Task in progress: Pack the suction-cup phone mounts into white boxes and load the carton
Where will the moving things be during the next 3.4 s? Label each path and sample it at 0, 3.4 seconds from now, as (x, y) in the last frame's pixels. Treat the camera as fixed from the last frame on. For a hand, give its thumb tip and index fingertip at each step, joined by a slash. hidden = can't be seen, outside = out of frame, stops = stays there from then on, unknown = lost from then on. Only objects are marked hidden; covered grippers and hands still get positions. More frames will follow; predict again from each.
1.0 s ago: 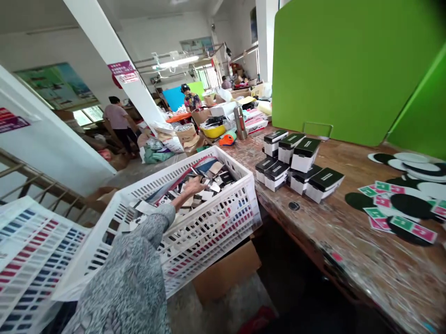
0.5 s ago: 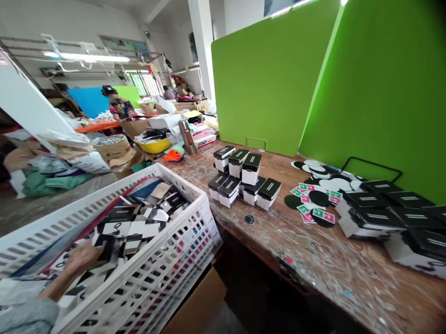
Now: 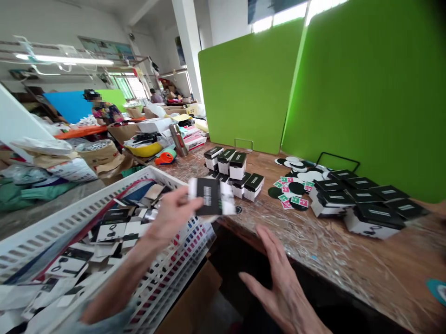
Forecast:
black and white cardboard product box: (210, 197) (343, 231)
left hand: (204, 200)/(202, 195) (327, 233)/(332, 228)

